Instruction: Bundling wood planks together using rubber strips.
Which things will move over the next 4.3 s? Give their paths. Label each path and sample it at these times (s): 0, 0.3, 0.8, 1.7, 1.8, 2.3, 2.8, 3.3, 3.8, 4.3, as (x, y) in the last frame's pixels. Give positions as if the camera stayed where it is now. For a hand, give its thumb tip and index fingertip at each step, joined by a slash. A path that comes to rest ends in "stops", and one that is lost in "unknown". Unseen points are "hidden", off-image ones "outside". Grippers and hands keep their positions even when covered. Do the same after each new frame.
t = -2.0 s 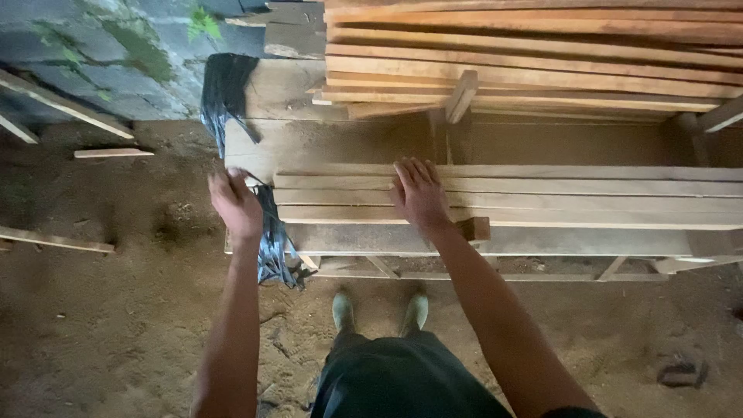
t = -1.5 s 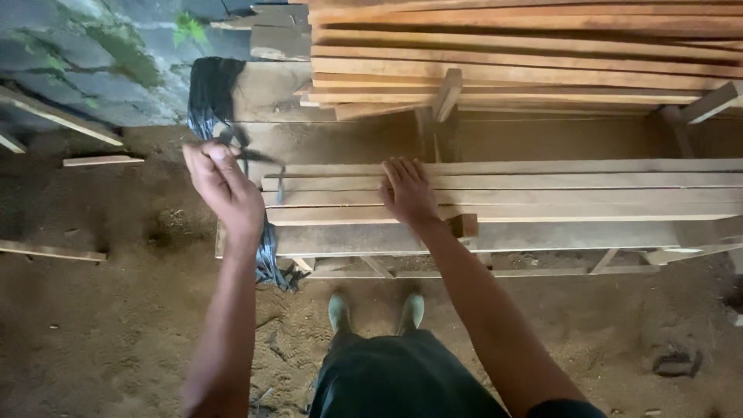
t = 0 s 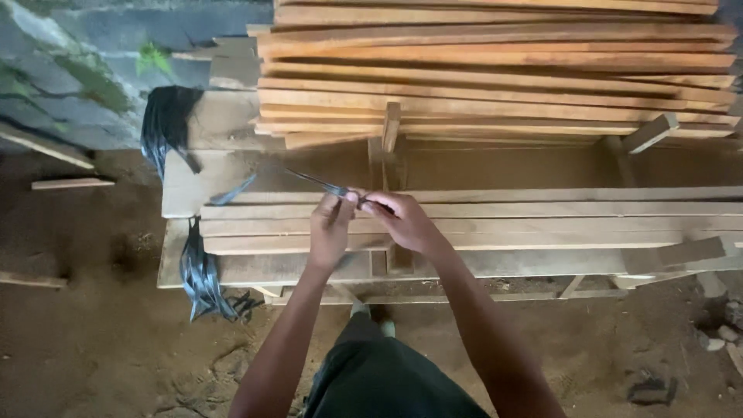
black rubber strip: (339, 192) (346, 177) (367, 164) (429, 173) (428, 173) (431, 167) (442, 169) (477, 193) (482, 195) (486, 173)
left hand: (352, 196)/(360, 196) (326, 168)/(336, 170) (288, 147)/(296, 148) (404, 175)/(407, 173) (399, 168)/(404, 168) (362, 154)/(365, 151) (403, 151)/(406, 152) (459, 228)/(437, 194) (456, 237)/(436, 192) (450, 234)/(436, 200)
right hand: (369, 209)/(364, 207) (405, 189)/(403, 188) (452, 180)/(449, 177) (411, 179)/(403, 158) (412, 175)/(408, 168) (448, 172)/(446, 170) (436, 175)/(432, 168) (436, 178)/(436, 176) (438, 184)/(436, 177) (438, 184)/(432, 178)

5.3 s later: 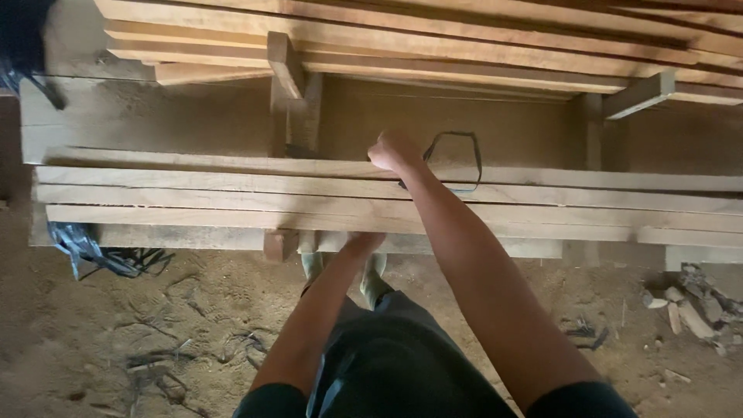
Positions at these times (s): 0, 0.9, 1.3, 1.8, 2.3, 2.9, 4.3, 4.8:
black rubber strip: (439, 137) (444, 125) (424, 166) (391, 202) (372, 222) (352, 236) (357, 187) (346, 188)
left hand: (388, 234)/(376, 228) (380, 222)/(373, 223) (362, 250)/(367, 230) (347, 265)/(357, 266) (323, 307)/(336, 298) (339, 257)/(352, 246) (340, 196)/(344, 185) (349, 186)/(348, 180)
right hand: (380, 152)/(381, 155) (370, 132)/(384, 145) (379, 183)/(380, 168) (388, 252)/(383, 237) (373, 234)/(367, 226) (360, 196)/(350, 178) (351, 131)/(348, 130) (350, 117)/(341, 115)

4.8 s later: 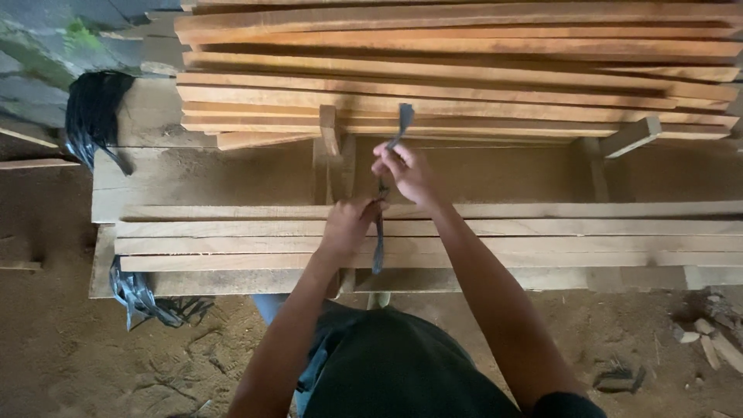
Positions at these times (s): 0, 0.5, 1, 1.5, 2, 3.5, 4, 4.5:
black rubber strip: (381, 209) (383, 205) (380, 207) (390, 216) (394, 219) (392, 211) stops
left hand: (385, 205)/(384, 201) (389, 186)/(378, 179) (390, 178)/(382, 177) (405, 194)/(393, 184) (389, 187)/(394, 207) (396, 193)/(389, 196) (397, 198)/(388, 192) (389, 189)/(384, 187)
right hand: (381, 153)/(374, 151) (391, 169)/(389, 157) (389, 172)/(389, 167) (403, 168)/(398, 171) (411, 181)/(412, 187) (394, 165)/(399, 168) (399, 195)/(406, 192) (395, 165)/(396, 165)

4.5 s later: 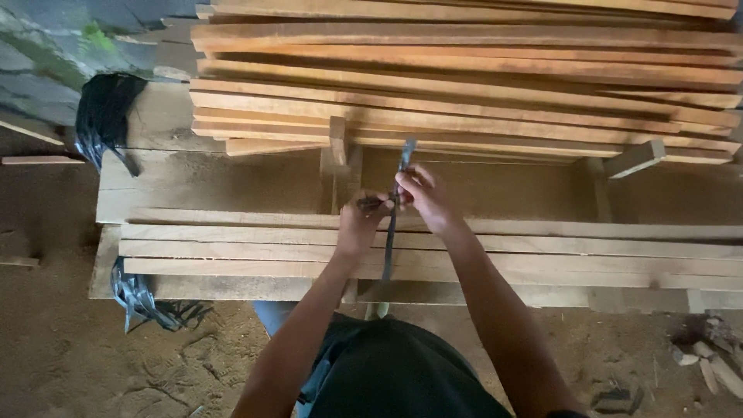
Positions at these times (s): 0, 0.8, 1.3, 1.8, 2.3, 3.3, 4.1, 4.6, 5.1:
left hand: (390, 202)/(385, 200) (389, 197)/(380, 211) (386, 190)/(382, 199) (388, 193)/(380, 203) (378, 188)/(377, 187) (379, 201)/(373, 211) (383, 206)/(379, 213) (377, 200)/(374, 204) (380, 202)/(376, 201)
right hand: (396, 178)/(397, 178) (396, 167)/(402, 166) (393, 203)/(394, 207) (385, 174)/(391, 173) (384, 200)/(389, 200) (392, 188)/(397, 191) (389, 177)/(402, 179) (383, 206)/(387, 189) (401, 212)/(396, 207)

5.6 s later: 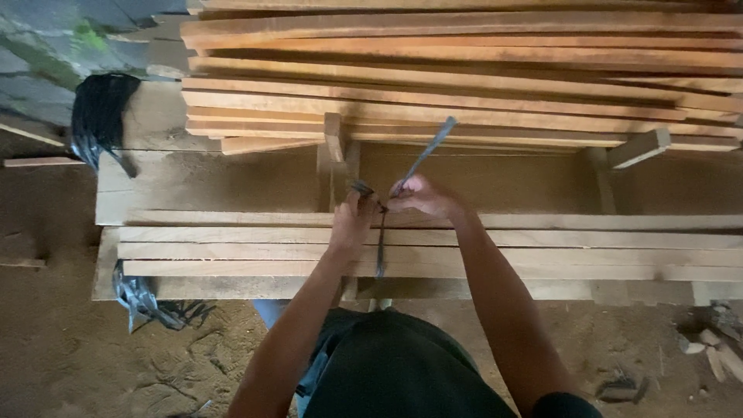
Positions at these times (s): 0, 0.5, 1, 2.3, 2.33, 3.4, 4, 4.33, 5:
black rubber strip: (382, 218) (383, 216) (383, 229) (383, 236) (385, 235) (380, 242) (386, 254) (383, 252) (386, 244)
left hand: (382, 194)/(370, 197) (384, 215)/(376, 220) (382, 185)/(392, 197) (361, 222)/(360, 234) (364, 222)/(363, 233) (361, 217)/(372, 215) (366, 217)/(374, 234) (359, 212)/(373, 225) (355, 208)/(364, 231)
right hand: (389, 207)/(390, 196) (392, 191)/(396, 194) (392, 161)/(393, 170) (377, 179)/(379, 186) (376, 178)/(378, 186) (381, 167)/(381, 182) (371, 183)/(376, 193) (383, 177)/(383, 189) (372, 182)/(375, 196)

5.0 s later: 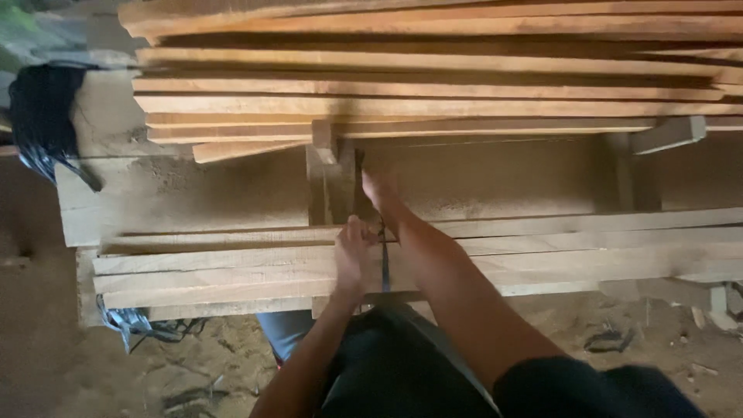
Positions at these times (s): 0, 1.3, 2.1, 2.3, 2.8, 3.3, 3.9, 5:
black rubber strip: (384, 244) (386, 244) (384, 254) (384, 247) (383, 250) (388, 233) (381, 234) (375, 259)
left hand: (349, 216)/(359, 241) (360, 215)/(376, 236) (363, 217)/(373, 241) (357, 218)/(372, 238) (349, 234)/(363, 237) (349, 215)/(363, 227) (370, 197)/(366, 185) (369, 196)/(339, 185)
right hand: (365, 170)/(370, 186) (370, 171)/(371, 188) (377, 160)/(373, 176) (373, 161)/(374, 179) (376, 174)/(377, 191) (400, 152)/(404, 167) (390, 231)/(392, 225) (372, 252)/(372, 241)

